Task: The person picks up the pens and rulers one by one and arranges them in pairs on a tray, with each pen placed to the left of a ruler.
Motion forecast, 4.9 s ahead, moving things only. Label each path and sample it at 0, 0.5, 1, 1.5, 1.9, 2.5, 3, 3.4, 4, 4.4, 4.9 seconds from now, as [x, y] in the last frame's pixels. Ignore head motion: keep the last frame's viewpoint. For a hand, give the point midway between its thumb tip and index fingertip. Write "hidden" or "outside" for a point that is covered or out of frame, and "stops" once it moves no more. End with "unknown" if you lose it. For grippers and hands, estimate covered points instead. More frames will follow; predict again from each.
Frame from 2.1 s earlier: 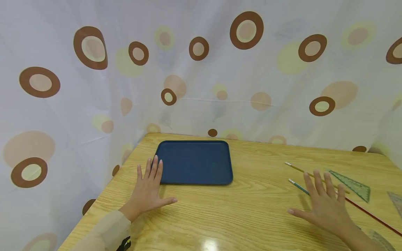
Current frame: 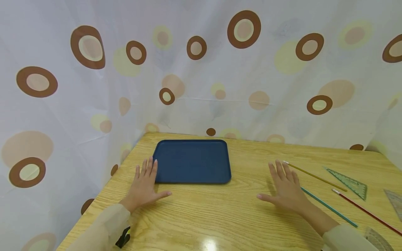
right hand: [266, 175] [257, 173] [251, 171] unknown

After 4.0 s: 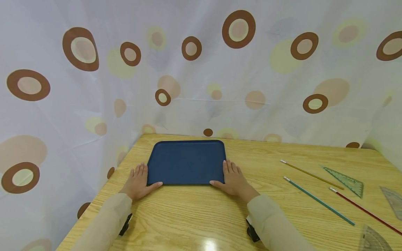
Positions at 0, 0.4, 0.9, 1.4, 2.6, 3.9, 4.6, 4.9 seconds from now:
dark blue tray: [188, 162] hidden hidden hidden [193, 164] [197, 165] [201, 165] [201, 166]

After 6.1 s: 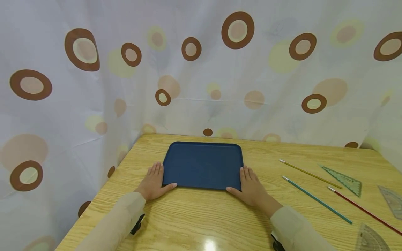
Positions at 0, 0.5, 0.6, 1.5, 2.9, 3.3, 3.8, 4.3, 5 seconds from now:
dark blue tray: [203, 165] [205, 165] [206, 166] [210, 166] hidden hidden hidden [222, 168] [227, 169]

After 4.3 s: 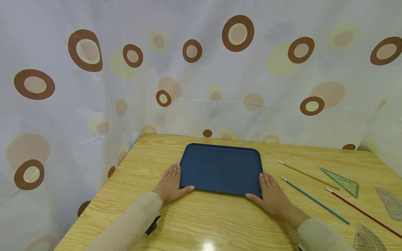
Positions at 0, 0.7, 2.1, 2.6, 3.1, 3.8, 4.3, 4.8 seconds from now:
dark blue tray: [222, 169] [226, 169] [231, 170] [231, 171] [231, 173] hidden hidden [233, 176]

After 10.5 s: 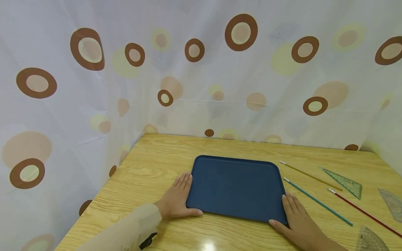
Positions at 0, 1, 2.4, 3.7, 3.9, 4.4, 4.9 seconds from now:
right hand: [278, 204] [281, 198] [300, 187] [305, 189] [307, 190] stops

